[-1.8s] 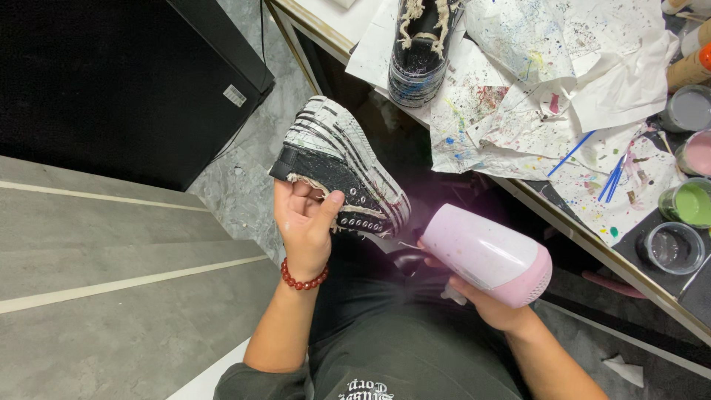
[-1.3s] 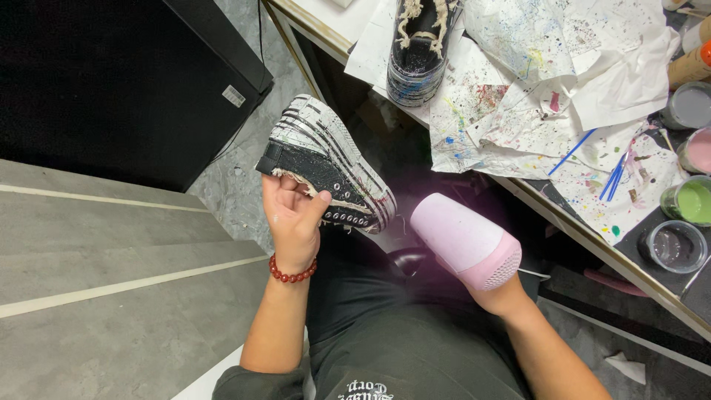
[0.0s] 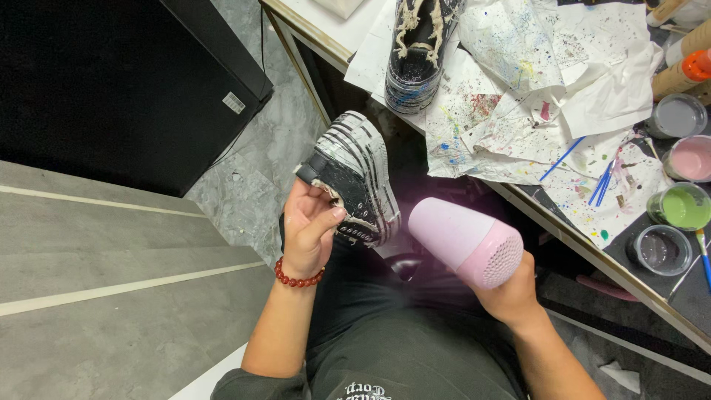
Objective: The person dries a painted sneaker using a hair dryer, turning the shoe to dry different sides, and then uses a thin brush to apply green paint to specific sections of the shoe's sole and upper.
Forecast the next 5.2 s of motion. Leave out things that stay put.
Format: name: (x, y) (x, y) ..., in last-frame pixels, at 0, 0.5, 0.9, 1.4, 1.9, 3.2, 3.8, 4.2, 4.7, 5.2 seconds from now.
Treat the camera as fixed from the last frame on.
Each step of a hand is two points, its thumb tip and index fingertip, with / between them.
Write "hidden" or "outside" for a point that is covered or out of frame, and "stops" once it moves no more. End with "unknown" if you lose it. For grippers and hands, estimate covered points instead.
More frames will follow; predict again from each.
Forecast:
black paint-splattered platform sneaker: (353, 181) (371, 179) (380, 175) (390, 187) (390, 186) (387, 214) (380, 226) (382, 234) (391, 200) (399, 189)
pink hair dryer: (467, 241) (493, 226) (475, 238) (462, 256) (487, 248) (444, 157) (420, 173) (431, 193) (478, 210) (495, 229)
left hand: (341, 211)/(328, 165) (360, 203)/(355, 172) (367, 209)/(369, 180) (385, 217)/(387, 201) (382, 218)/(387, 204) (370, 177)/(379, 190) (360, 177)/(378, 180) (350, 179)/(373, 178) (358, 190)/(372, 196) (373, 203)/(389, 176)
right hand: (454, 265)/(459, 243) (466, 249)/(466, 229) (465, 257)/(464, 235) (467, 275)/(472, 259) (485, 273)/(488, 255) (461, 200)/(494, 185) (436, 211)/(454, 165) (451, 226)/(471, 174) (483, 233)/(508, 216) (492, 251)/(505, 233)

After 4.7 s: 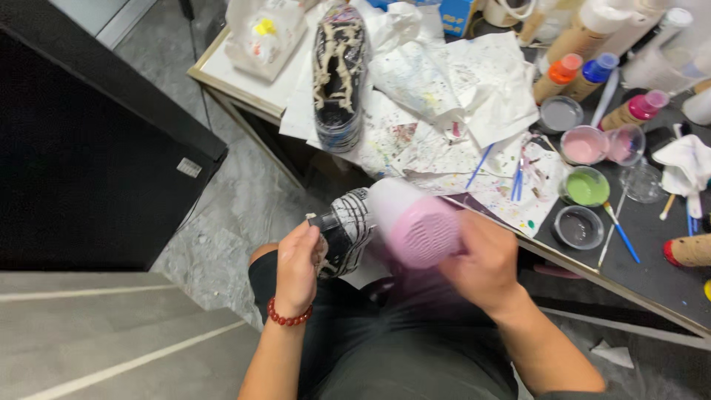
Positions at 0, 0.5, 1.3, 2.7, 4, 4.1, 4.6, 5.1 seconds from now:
black paint-splattered platform sneaker: (345, 230) (345, 220) (352, 239) (317, 280) (375, 261) (375, 258) (341, 237) (304, 233)
pink hair dryer: (414, 223) (440, 236) (432, 313) (425, 309) (453, 328) (456, 321) (458, 281) (430, 278)
left hand: (313, 228)/(327, 231) (323, 237)/(335, 210) (327, 252)/(336, 233) (267, 293)/(260, 291) (350, 259)/(361, 253) (350, 257)/(362, 248) (297, 239)/(311, 226) (233, 252)/(248, 252)
right hand: (424, 242)/(439, 223) (443, 256)/(449, 238) (439, 312)/(451, 297) (431, 312)/(441, 294) (459, 326)/(467, 307) (459, 327)/(466, 308) (459, 302)/(471, 273) (430, 292)/(439, 266)

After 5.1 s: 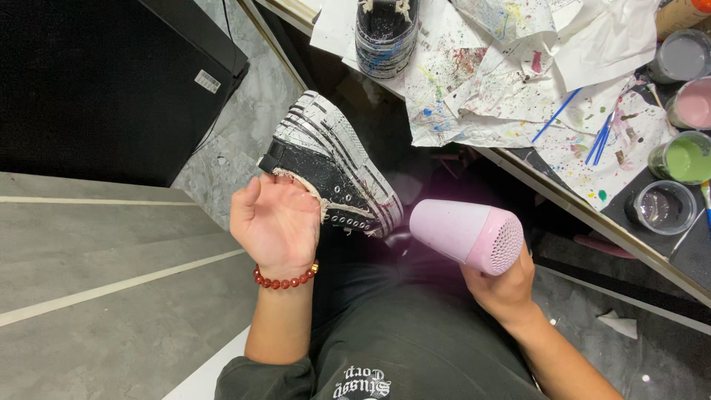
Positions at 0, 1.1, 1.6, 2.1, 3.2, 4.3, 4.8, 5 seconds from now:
black paint-splattered platform sneaker: (331, 169) (380, 207) (592, 190) outside (509, 202) (514, 253) (488, 203) (537, 147)
pink hair dryer: (467, 236) outside outside outside stops
left hand: (250, 181)/(267, 184) (344, 202)/(377, 177) (512, 193)/(533, 152) unknown
right hand: (463, 250)/(480, 224) outside outside outside (649, 215)/(566, 158) (640, 302)/(594, 247) (597, 218)/(537, 180) (564, 227)/(494, 195)

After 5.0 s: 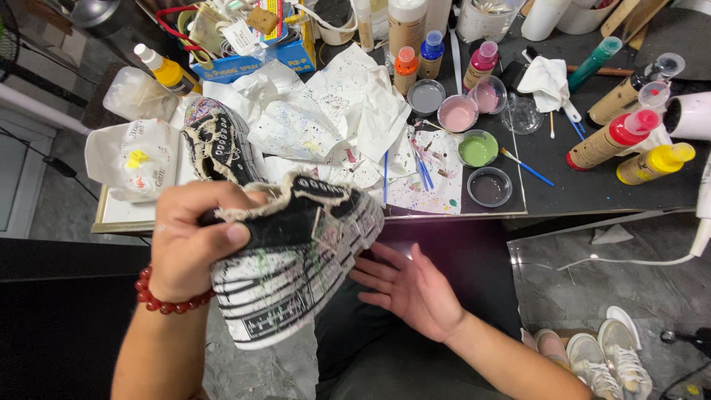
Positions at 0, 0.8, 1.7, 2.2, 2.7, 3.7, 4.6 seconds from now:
black paint-splattered platform sneaker: (298, 253) (327, 91) (332, 115) (331, 121) (321, 114) (371, 144) (366, 154)
blue-handled paintbrush: (528, 168) (528, 168) (528, 168) (530, 164) (536, 151) (481, 142) (479, 139)
left hand: (239, 232)/(244, 233) (313, 8)/(287, 25) (343, 44)/(320, 30) (357, 50)/(338, 48) (331, 36)/(314, 52) (388, 103)/(372, 97) (397, 110)/(385, 101)
right hand: (417, 243)/(368, 249) (475, 259)/(427, 276) (526, 274)/(474, 290) (549, 177)/(552, 161) (547, 155)/(548, 146) (480, 132)/(491, 127) (474, 135)/(487, 130)

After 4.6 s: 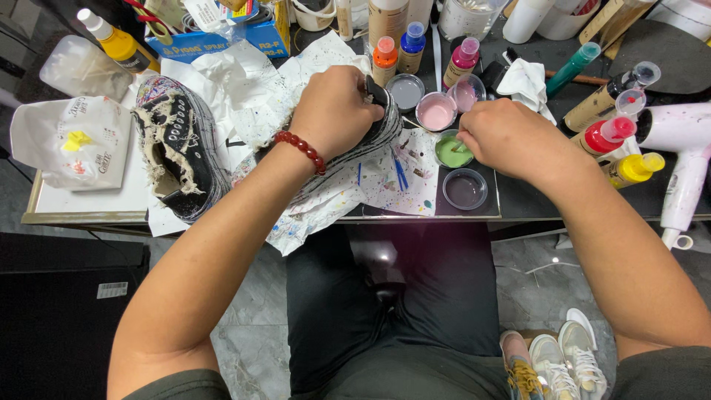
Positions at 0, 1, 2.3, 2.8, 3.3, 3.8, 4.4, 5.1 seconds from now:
black paint-splattered platform sneaker: (344, 156) (365, 140) (323, 152) stops
blue-handled paintbrush: (461, 144) (470, 174) (374, 214) (375, 212) (378, 200) (384, 211) (382, 199) (385, 211)
left hand: (378, 112)/(365, 102) (374, 126)/(373, 110) (389, 241)/(374, 212) (389, 242)/(367, 206) (411, 268)/(396, 251) (396, 246)/(376, 207) (394, 252)/(383, 232) (391, 249)/(378, 209)
right hand: (457, 142)/(470, 137) (485, 185)/(480, 170) (379, 217)/(379, 212) (378, 220)/(377, 217) (380, 213)/(380, 215) (383, 221)/(390, 216) (382, 212)/(386, 210) (385, 222)/(391, 218)

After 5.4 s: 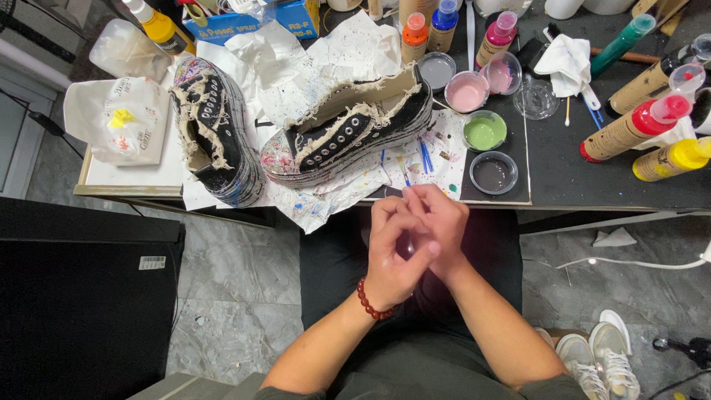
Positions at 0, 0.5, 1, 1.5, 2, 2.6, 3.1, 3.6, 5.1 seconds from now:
blue-handled paintbrush: (407, 181) (411, 196) (417, 191) (437, 220) (500, 218) (537, 140) (534, 139) (533, 139) (477, 92)
left hand: (429, 237)/(413, 214) (421, 229)/(406, 187) (408, 224)/(396, 195) (387, 224)/(390, 222) (382, 239)/(382, 251) (381, 243)/(376, 240) (355, 240)/(360, 248) (367, 242)/(370, 236) (375, 253)/(377, 247)
right hand: (406, 193)/(410, 192) (410, 205)/(415, 204) (418, 199)/(421, 199) (435, 234)/(438, 230) (497, 228)/(501, 223) (537, 142)/(547, 138) (533, 142)/(540, 138) (531, 141)/(540, 140) (485, 88)/(486, 81)

